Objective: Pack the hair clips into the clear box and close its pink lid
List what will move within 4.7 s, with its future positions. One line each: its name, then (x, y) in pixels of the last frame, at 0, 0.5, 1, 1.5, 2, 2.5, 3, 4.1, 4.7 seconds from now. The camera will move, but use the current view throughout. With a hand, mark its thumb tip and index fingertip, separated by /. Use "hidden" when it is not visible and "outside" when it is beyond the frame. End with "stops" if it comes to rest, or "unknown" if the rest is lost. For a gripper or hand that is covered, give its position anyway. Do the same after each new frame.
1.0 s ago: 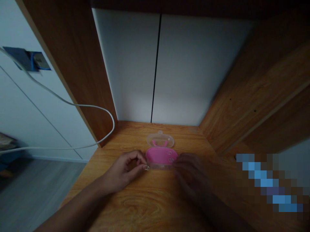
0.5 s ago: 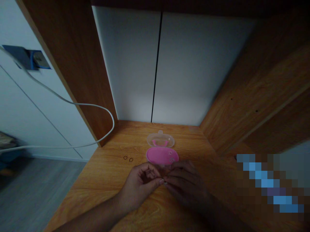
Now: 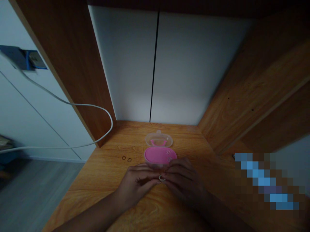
small pale hair ties: (162, 179) (161, 177) (161, 179) (160, 176) (157, 174) (160, 178) (161, 177) (160, 181) (162, 182)
left hand: (160, 182)/(165, 178) (158, 180)/(163, 178) (158, 181)/(162, 184) (157, 180)/(162, 178) (156, 176)/(156, 177) (157, 181)/(159, 180) (162, 180)/(162, 178) (162, 185)/(159, 186) (162, 184)/(159, 184)
right hand: (165, 180)/(163, 178) (166, 179)/(160, 175) (162, 184)/(161, 178) (165, 180)/(163, 177) (166, 178)/(171, 177) (164, 181)/(165, 177) (163, 181)/(162, 175) (162, 184)/(161, 179) (165, 183)/(165, 182)

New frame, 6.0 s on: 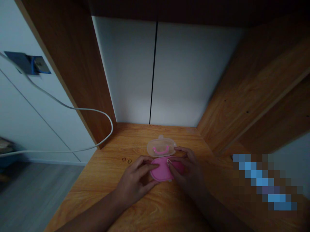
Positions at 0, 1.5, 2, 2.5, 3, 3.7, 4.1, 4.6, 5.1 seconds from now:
clear oval box with pink insert and hinged lid: (165, 169) (161, 162) stops
small pale hair ties: (169, 162) (164, 157) stops
small black hair tie: (124, 160) (124, 160) (124, 160) hidden hidden (125, 159) (131, 163) (141, 168) (154, 175)
small black hair tie: (130, 162) (130, 162) (130, 162) (130, 162) (130, 162) (130, 162) (129, 160) (139, 166) (154, 175)
right hand: (170, 162)/(170, 160) (179, 157)/(175, 155) (179, 157)/(175, 155) (181, 156)/(177, 155) (181, 156)/(177, 155) (181, 155)/(177, 155) (181, 155)/(176, 155) (181, 156)/(177, 155) (169, 178)/(168, 174)

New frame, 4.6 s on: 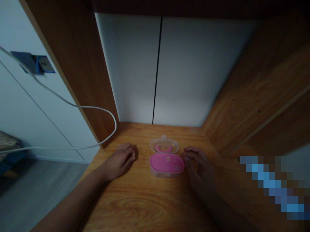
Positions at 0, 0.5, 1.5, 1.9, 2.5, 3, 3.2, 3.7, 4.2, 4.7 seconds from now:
small black hair tie: (144, 169) (159, 177) (165, 184) (165, 184) (164, 183) (158, 175) (156, 169) (158, 169) (165, 178) (164, 180)
small black hair tie: (143, 167) (159, 177) (165, 184) (165, 184) (165, 183) (171, 175) (178, 167) (175, 168) (167, 179) (165, 180)
left hand: (134, 157)/(133, 160) (153, 177)/(154, 178) (161, 188)/(168, 181) (159, 185)/(166, 180) (160, 184)/(164, 181) (156, 177)/(159, 176) (154, 172)/(154, 172) (154, 173)/(157, 170) (158, 181)/(164, 177) (160, 182)/(164, 179)
right hand: (186, 157)/(181, 157) (174, 180)/(172, 176) (170, 187)/(169, 183) (169, 185)/(167, 181) (168, 185)/(168, 182) (174, 174)/(176, 175) (179, 168)/(183, 169) (178, 171)/(177, 168) (170, 182)/(169, 178) (167, 182)/(167, 179)

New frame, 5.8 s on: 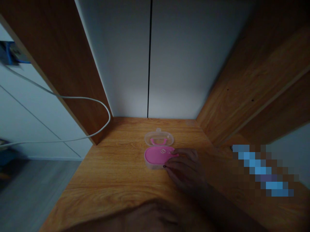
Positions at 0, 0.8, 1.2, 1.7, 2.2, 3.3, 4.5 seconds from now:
small black hair tie: hidden hidden (159, 170) (159, 170) (159, 169) (150, 156) (149, 155)
small black hair tie: (165, 166) (166, 166) (168, 160) (160, 168) (159, 169) (150, 156) (149, 155)
left hand: outside (178, 225)/(175, 217) (160, 174)/(161, 171) (160, 175)/(162, 171) (158, 174)/(162, 171) (148, 159)/(149, 160) (154, 165)/(144, 144)
right hand: (168, 165)/(168, 167) (170, 165)/(169, 166) (172, 161)/(170, 159) (166, 171)/(161, 171) (166, 171)/(162, 171) (177, 149)/(175, 140) (162, 169)/(174, 136)

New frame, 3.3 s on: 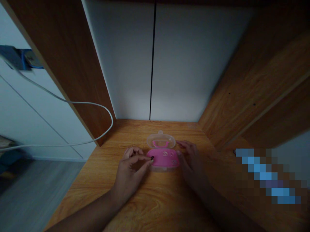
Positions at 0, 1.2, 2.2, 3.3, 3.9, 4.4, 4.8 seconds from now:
clear oval box with pink insert and hinged lid: (163, 159) (162, 159) (160, 159) (159, 164) (159, 166) stops
left hand: (150, 161)/(151, 162) (156, 168)/(146, 146) (154, 168)/(148, 145) (160, 177)/(154, 148) (160, 179)/(157, 157) (158, 181)/(155, 159) (161, 181)/(158, 157)
right hand: (179, 151)/(177, 143) (164, 171)/(176, 138) (166, 168)/(164, 148) (163, 181)/(164, 149) stops

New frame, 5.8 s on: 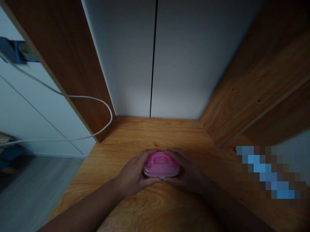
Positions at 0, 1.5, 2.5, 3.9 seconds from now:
clear oval box with pink insert and hinged lid: (161, 166) (214, 137) (213, 137) (195, 135)
left hand: (161, 182)/(159, 153) (145, 152)/(144, 143) (146, 172)/(145, 178) (147, 172)/(145, 178)
right hand: (165, 179)/(164, 152) (207, 135)/(220, 134) (170, 168)/(176, 173) (200, 139)/(202, 133)

